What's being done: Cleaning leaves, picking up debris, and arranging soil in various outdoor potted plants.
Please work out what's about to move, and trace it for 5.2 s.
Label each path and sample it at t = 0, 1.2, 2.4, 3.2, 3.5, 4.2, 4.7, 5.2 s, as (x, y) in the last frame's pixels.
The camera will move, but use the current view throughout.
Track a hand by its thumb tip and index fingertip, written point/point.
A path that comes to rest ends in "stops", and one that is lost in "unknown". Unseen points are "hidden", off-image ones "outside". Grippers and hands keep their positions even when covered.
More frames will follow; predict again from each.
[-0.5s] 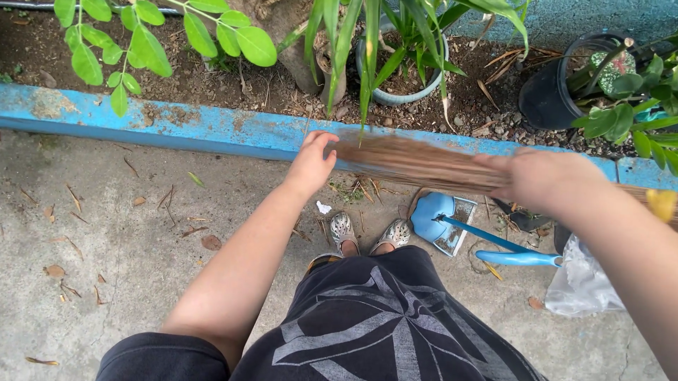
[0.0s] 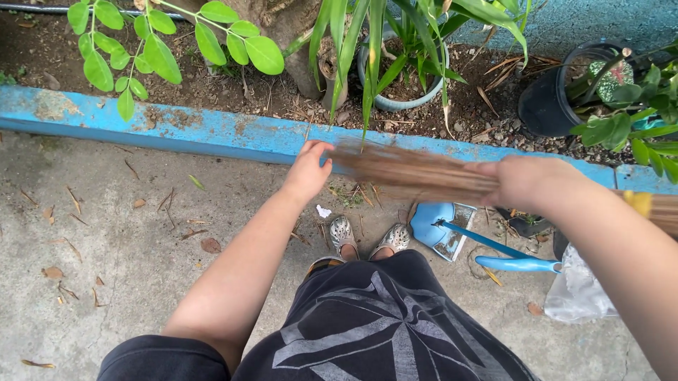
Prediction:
brown stick broom: (503, 185) (490, 197) (603, 155) (614, 197) (628, 173) (610, 159) (591, 165) (410, 167)
left hand: (329, 162)/(331, 150) (331, 167)/(333, 156) (404, 168)/(406, 158) (423, 170)/(427, 159) (423, 169)/(427, 159) (413, 170)/(414, 160) (394, 173)/(395, 160) (403, 188)/(384, 130)
right hand: (490, 203)/(471, 167) (464, 204)/(457, 170) (579, 164)/(580, 148) (606, 208)/(603, 183) (612, 184)/(623, 160) (588, 172)/(596, 144) (554, 189)/(521, 159) (363, 202)/(353, 195)

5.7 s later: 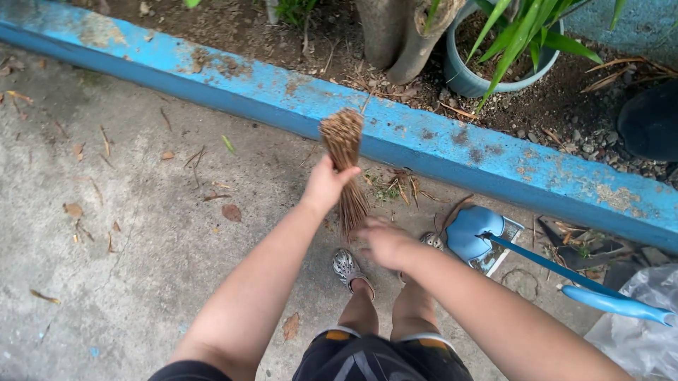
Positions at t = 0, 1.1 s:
brown stick broom: (346, 180) (334, 168)
left hand: (361, 171)/(351, 163) (329, 152)/(312, 143)
right hand: (368, 252)/(356, 232) (522, 123)/(514, 122)

